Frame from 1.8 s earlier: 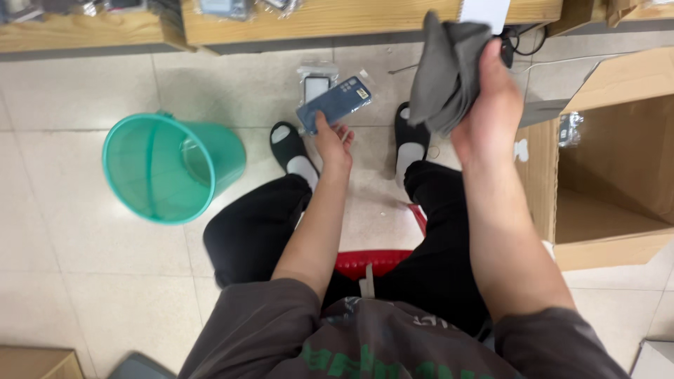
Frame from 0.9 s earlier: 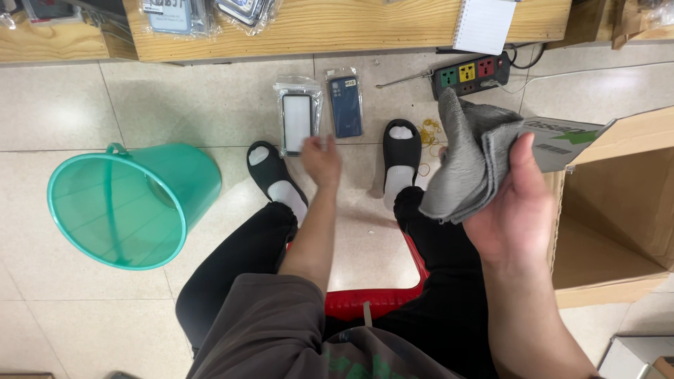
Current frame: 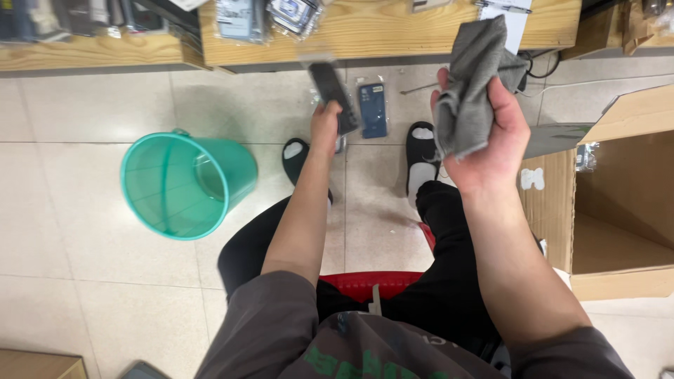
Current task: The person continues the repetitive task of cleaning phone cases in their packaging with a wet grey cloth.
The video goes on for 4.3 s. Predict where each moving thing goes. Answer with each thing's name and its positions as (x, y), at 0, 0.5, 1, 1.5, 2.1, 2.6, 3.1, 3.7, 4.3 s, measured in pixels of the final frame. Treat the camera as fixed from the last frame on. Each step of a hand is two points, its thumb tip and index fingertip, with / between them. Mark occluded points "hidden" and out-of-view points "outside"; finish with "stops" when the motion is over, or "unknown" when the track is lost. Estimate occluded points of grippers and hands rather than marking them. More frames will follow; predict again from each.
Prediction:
grey cleaning cloth: (474, 84) (429, 68) (438, 46) (425, 80) (427, 95) (425, 121) (358, 102) (364, 81) (363, 77)
black phone case in clear bag: (332, 95) (352, 100) (322, 66) (320, 63) (303, 68) (347, 173) (284, 153) (315, 130) (317, 153)
left hand: (340, 109)/(340, 111) (325, 103)/(362, 81) (295, 73)/(343, 56) (317, 73)/(319, 52) (295, 83)/(303, 77) (396, 136)/(392, 149) (331, 90)/(332, 98) (329, 85)/(327, 102) (334, 101)/(316, 60)
right hand: (495, 87)/(475, 70) (445, 61)/(453, 36) (473, 44)/(462, 15) (458, 46)/(444, 49) (451, 67)/(437, 59) (451, 67)/(426, 76) (437, 53)/(375, 77) (387, 100)/(401, 45) (388, 101)/(395, 46)

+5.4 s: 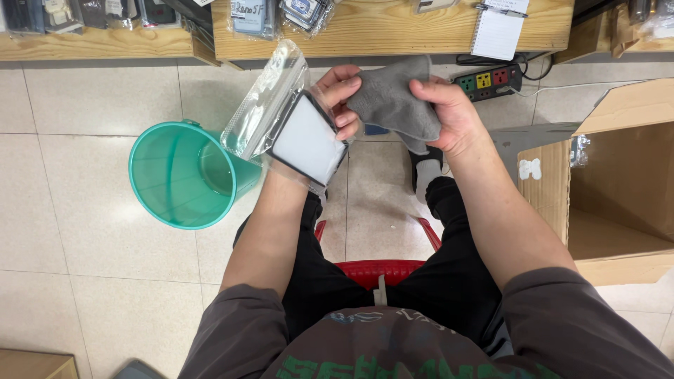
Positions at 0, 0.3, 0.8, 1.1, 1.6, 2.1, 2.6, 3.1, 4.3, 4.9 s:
grey cleaning cloth: (394, 98) (399, 98) (429, 58) (435, 56) (500, 35) (399, 54) (335, 122) (393, 59) (387, 63) (394, 60)
black phone case in clear bag: (305, 139) (301, 118) (335, 103) (358, 83) (354, 86) (379, 113) (331, 75) (379, 133) (370, 122) (363, 114)
left hand: (360, 90)/(356, 80) (317, 68)/(340, 75) (284, 76)/(336, 80) (331, 64)/(355, 66) (347, 77)/(341, 63) (348, 71)/(398, 64) (263, 75)/(337, 56) (344, 87)/(400, 76) (356, 81)/(392, 65) (348, 81)/(374, 56)
right hand: (415, 92)/(395, 90) (414, 89)/(405, 76) (456, 51)/(446, 39) (461, 47)/(449, 34) (549, 18)/outside (393, 74)/(391, 38) (346, 170)/(320, 130) (392, 78)/(392, 43) (379, 98)/(385, 51) (383, 88)/(393, 38)

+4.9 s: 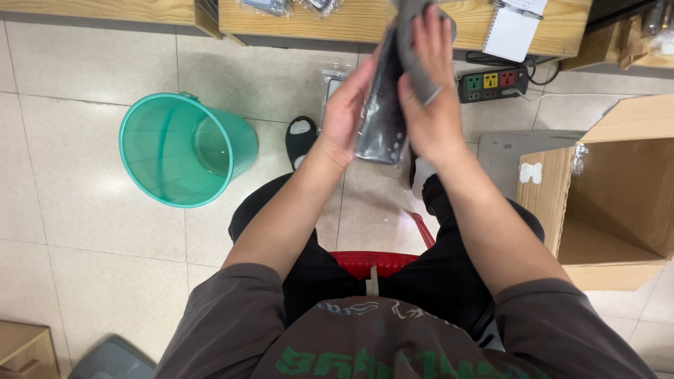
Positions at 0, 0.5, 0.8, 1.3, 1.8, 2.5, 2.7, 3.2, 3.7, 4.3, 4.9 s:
grey cleaning cloth: (421, 47) (346, 118) (401, 57) (355, 98) (418, 51) (402, 58) (382, 70) (376, 70) (391, 60) (411, 61) (420, 68)
black phone case in clear bag: (383, 101) (339, 56) (370, 103) (357, 49) (383, 112) (388, 129) (386, 137) (385, 136) (377, 125) (371, 94) (364, 78)
left hand: (372, 65)/(401, 41) (308, 39)/(346, 15) (368, 64)/(394, 47) (333, 47)/(372, 42) (382, 75)/(395, 44) (352, 59)/(395, 57) (356, 65)/(401, 48) (340, 66)/(398, 54) (369, 55)/(379, 37) (347, 44)/(342, 19) (335, 36)/(334, 32)
right hand: (405, 76)/(423, 24) (340, 168)/(337, 120) (387, 98)/(400, 40) (343, 143)/(342, 96) (402, 80)/(417, 28) (389, 86)/(404, 41) (367, 114)/(371, 62) (360, 113)/(362, 65) (374, 102)/(378, 54) (407, 81)/(402, 73) (427, 88)/(415, 68)

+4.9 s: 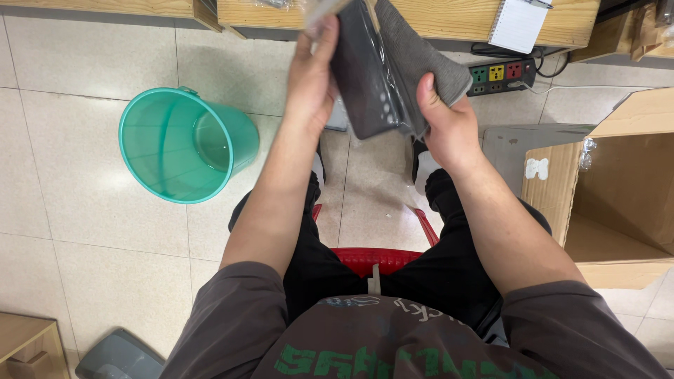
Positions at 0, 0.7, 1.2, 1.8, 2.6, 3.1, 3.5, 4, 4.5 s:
grey cleaning cloth: (421, 61) (388, 59) (333, 127) (452, 62) (488, 47) (363, 100) (416, 58) (409, 90) (437, 55)
black phone case in clear bag: (364, 72) (378, 122) (314, 50) (332, 67) (383, 78) (350, 43) (382, 83) (339, 58) (396, 47)
left hand: (334, 28)/(333, 24) (383, 66)/(393, 55) (296, 31)/(292, 16) (303, 19)/(348, 20) (377, 56)/(376, 45) (345, 30)/(358, 34) (393, 55)/(385, 31) (324, 20)/(318, 14) (373, 37)/(391, 12)
right hand: (429, 82)/(417, 62) (388, 102)/(390, 50) (342, 178)/(325, 138) (503, 59)/(458, 30) (521, 51)/(513, 27) (369, 148)/(365, 106) (408, 94)/(417, 39) (417, 95)/(393, 68) (419, 86)/(431, 27)

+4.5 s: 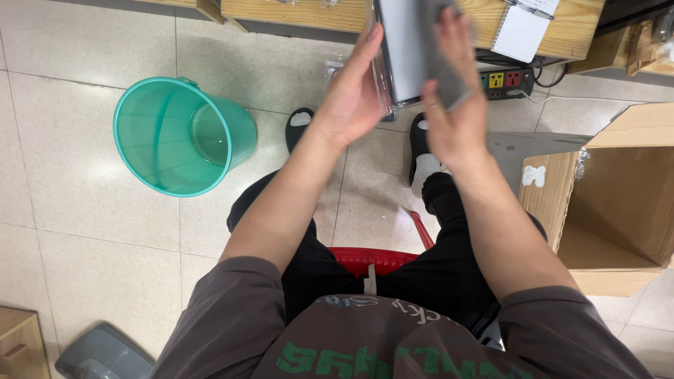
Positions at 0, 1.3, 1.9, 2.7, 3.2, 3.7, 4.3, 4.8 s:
grey cleaning cloth: (447, 58) (433, 53) (404, 58) (419, 56) (380, 85) (434, 55) (432, 54) (426, 78)
black phone case in clear bag: (405, 47) (404, 64) (370, 70) (393, 110) (401, 82) (408, 121) (403, 117) (362, 95)
left hand: (384, 37)/(403, 13) (347, 42)/(409, 41) (337, 47)/(402, 36) (379, 61)/(405, 44) (339, 67)/(376, 60) (389, 72)/(427, 52) (387, 65)/(388, 59) (328, 39)/(372, 57)
right hand: (428, 88)/(442, 30) (421, 73)/(444, 20) (384, 98)/(401, 43) (392, 88)/(408, 36) (361, 133)/(356, 77) (428, 70)/(434, 28) (422, 65)/(427, 28) (484, 65)/(437, 69)

